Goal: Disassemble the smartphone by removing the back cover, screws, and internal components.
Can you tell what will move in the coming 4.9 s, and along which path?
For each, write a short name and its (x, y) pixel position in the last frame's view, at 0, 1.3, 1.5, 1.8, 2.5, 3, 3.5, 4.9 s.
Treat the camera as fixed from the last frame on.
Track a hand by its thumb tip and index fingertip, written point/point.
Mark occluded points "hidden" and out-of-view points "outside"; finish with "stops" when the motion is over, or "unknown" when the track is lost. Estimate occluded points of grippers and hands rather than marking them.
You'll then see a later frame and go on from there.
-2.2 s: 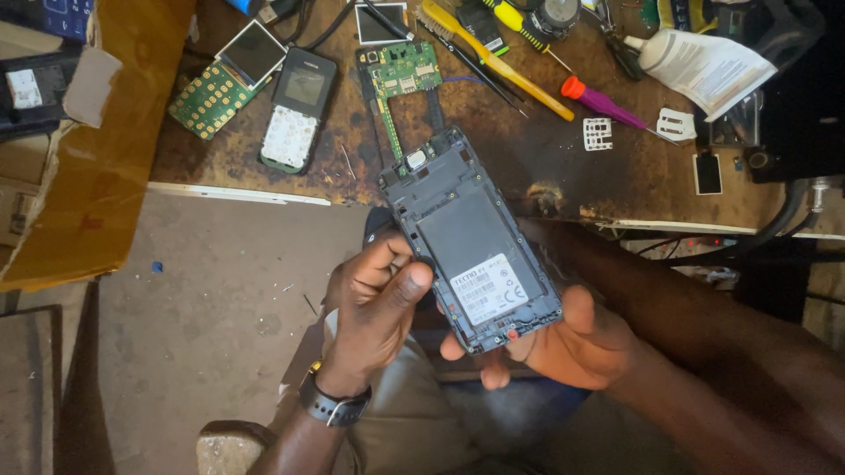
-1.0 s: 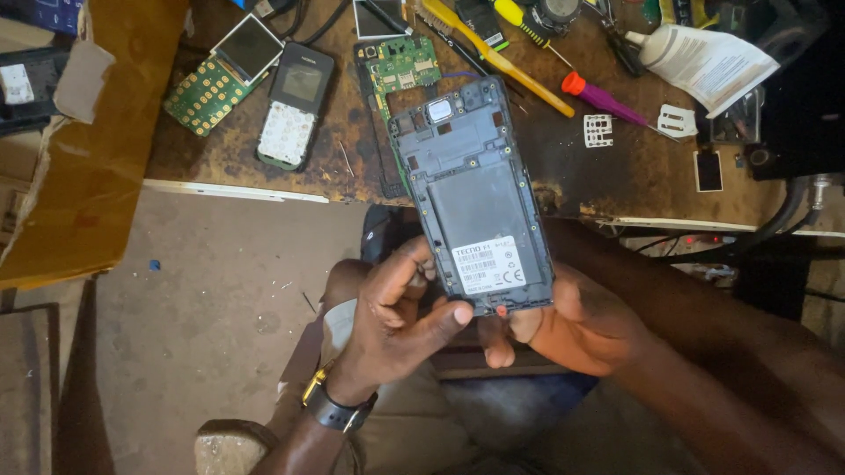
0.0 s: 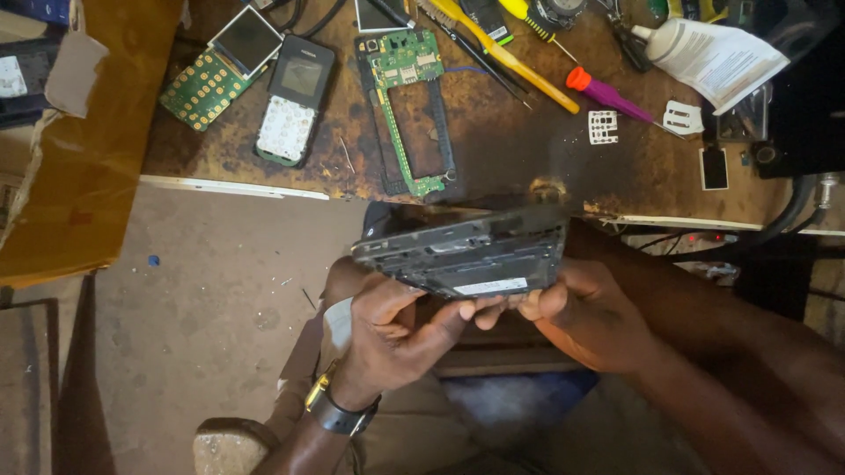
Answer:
black smartphone housing with Tecno label: (469, 253) (415, 172) (408, 185) (410, 188) (434, 178) (408, 154) (382, 149) (392, 149)
left hand: (469, 302)/(477, 275) (361, 336)/(453, 284) (365, 342)/(420, 337) (357, 332)/(434, 304) (364, 349)/(410, 363) (359, 352)/(398, 361) (349, 382)/(370, 393) (361, 358)/(374, 374)
right hand: (550, 298)/(513, 315) (595, 383)/(504, 427) (588, 445)/(484, 455) (615, 461)/outside (670, 363)/(492, 388) (647, 336)/(485, 372) (623, 353)/(476, 379) (605, 335)/(482, 361)

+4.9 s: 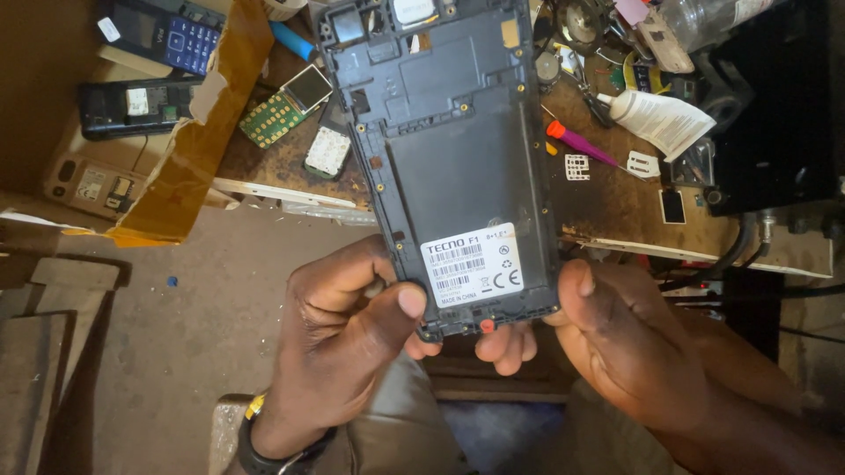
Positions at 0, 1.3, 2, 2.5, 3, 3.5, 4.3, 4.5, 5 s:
black smartphone housing with Tecno label: (442, 161) (448, 161) (454, 155) (456, 153) (458, 151) (460, 216) (371, 250) (355, 244) (362, 239)
green L-shaped motherboard: hidden hidden hidden hidden hidden (428, 122) (428, 122) (449, 125) (446, 120)
left hand: (417, 288)/(416, 319) (424, 289)/(439, 302) (428, 274)/(439, 293) (430, 271)/(428, 302) (432, 266)/(437, 291) (437, 247)/(452, 203) (325, 247)/(403, 207) (309, 241)/(386, 196) (320, 233)/(394, 195)
right hand: (577, 280)/(493, 324) (569, 271)/(492, 316) (563, 262)/(492, 305) (559, 266)/(495, 309) (549, 266)/(524, 312) (508, 285)/(506, 273) (466, 189)/(467, 182) (446, 181)/(460, 185) (452, 171)/(461, 180)

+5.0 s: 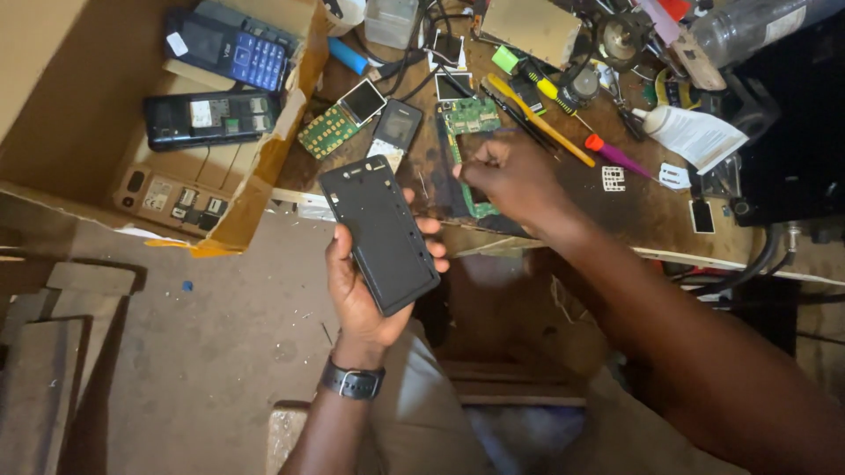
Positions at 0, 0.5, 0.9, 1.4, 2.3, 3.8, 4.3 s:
black smartphone housing with Tecno label: (379, 235) (379, 243) (384, 248) (385, 250) (395, 252) (362, 256) (364, 260)
green L-shaped motherboard: (469, 121) (466, 178) (474, 179) (472, 180) (487, 181) (499, 207) (510, 186)
left hand: (339, 229)/(410, 193) (313, 239)/(423, 192) (325, 253)/(432, 198) (337, 261)/(420, 206) (358, 269)/(426, 224) (305, 257)/(419, 226) (308, 261)/(425, 235)
right hand: (463, 171)/(471, 180) (461, 263)/(468, 264) (454, 270)/(460, 272) (483, 244)/(472, 240) (506, 222)/(497, 221) (477, 256)/(497, 195) (485, 251)/(501, 197)

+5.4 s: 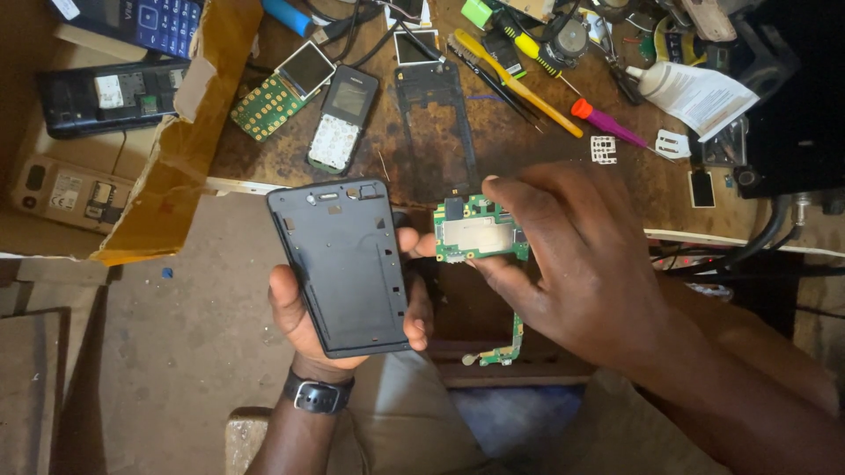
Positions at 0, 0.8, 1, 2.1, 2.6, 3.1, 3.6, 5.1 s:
black smartphone housing with Tecno label: (341, 268) (357, 276) (357, 275) (374, 268) (363, 263) (360, 262) (358, 260) (363, 228)
green L-shaped motherboard: (482, 235) (479, 237) (480, 236) (474, 219) (463, 211) (460, 209) (458, 208) (523, 142)
left hand: (275, 274)/(397, 226) (289, 283)/(404, 225) (293, 285)/(404, 223) (314, 275)/(417, 215) (301, 270)/(416, 213) (301, 268)/(411, 212) (299, 266)/(420, 218) (310, 219)/(382, 175)
right hand: (477, 253)/(493, 190) (477, 258)/(486, 196) (476, 259)/(486, 189) (516, 215)/(499, 178) (510, 220)/(493, 198) (500, 217)/(490, 203) (500, 218)/(489, 202) (569, 152)/(555, 159)

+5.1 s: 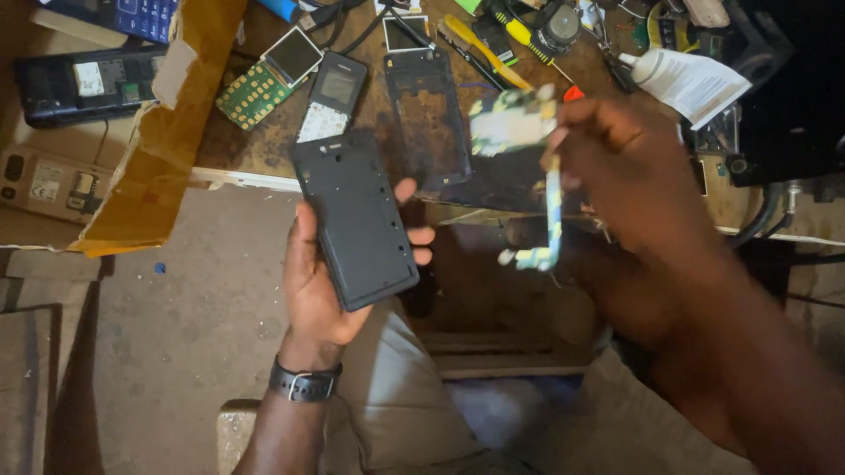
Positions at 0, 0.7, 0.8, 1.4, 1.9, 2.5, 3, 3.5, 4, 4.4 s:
black smartphone housing with Tecno label: (354, 219) (407, 167) (408, 154) (407, 127) (407, 116) (403, 119) (397, 98) (392, 110) stops
green L-shaped motherboard: (515, 129) (538, 103) (531, 109) (525, 69) (478, 68) (501, 30) (478, 95) (480, 102) (479, 109) (479, 109)
left hand: (299, 209)/(373, 164) (372, 141)/(357, 179) (375, 125)/(363, 163) (418, 120)/(359, 73) (438, 124)/(377, 73) (480, 177)/(434, 113) (442, 159)/(421, 122) (487, 212)/(492, 186) (481, 216)/(489, 194) (483, 222)/(487, 196)
right hand: (562, 139)/(547, 147) (568, 108)/(560, 111) (562, 113)/(552, 112) (550, 77)/(549, 84) (507, 67)/(507, 78) (531, 31)/(528, 42) (510, 102)/(500, 105) (505, 108)/(505, 110) (543, 74)/(547, 81) (550, 67)/(556, 67)

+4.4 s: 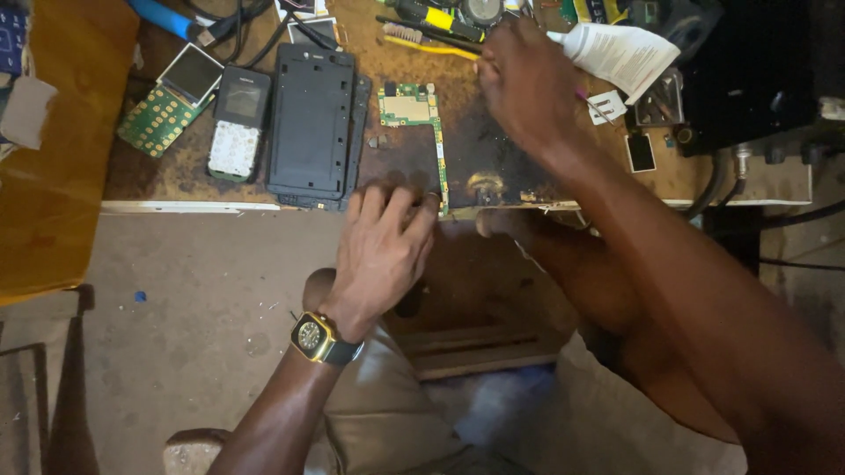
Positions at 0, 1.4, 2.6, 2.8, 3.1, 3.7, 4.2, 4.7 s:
yellow and black screwdriver: (449, 24) (411, 44) (455, 179) (465, 175) (412, 76) (368, 26) (371, 16) (385, 23)
right hand: (483, 57)/(489, 57) (430, 12)/outside (501, 184)/(493, 157) (489, 173)/(484, 154) (445, 80)/(448, 51) (415, 40)/(425, 23) (407, 44)/(426, 22) (429, 23)/(431, 7)

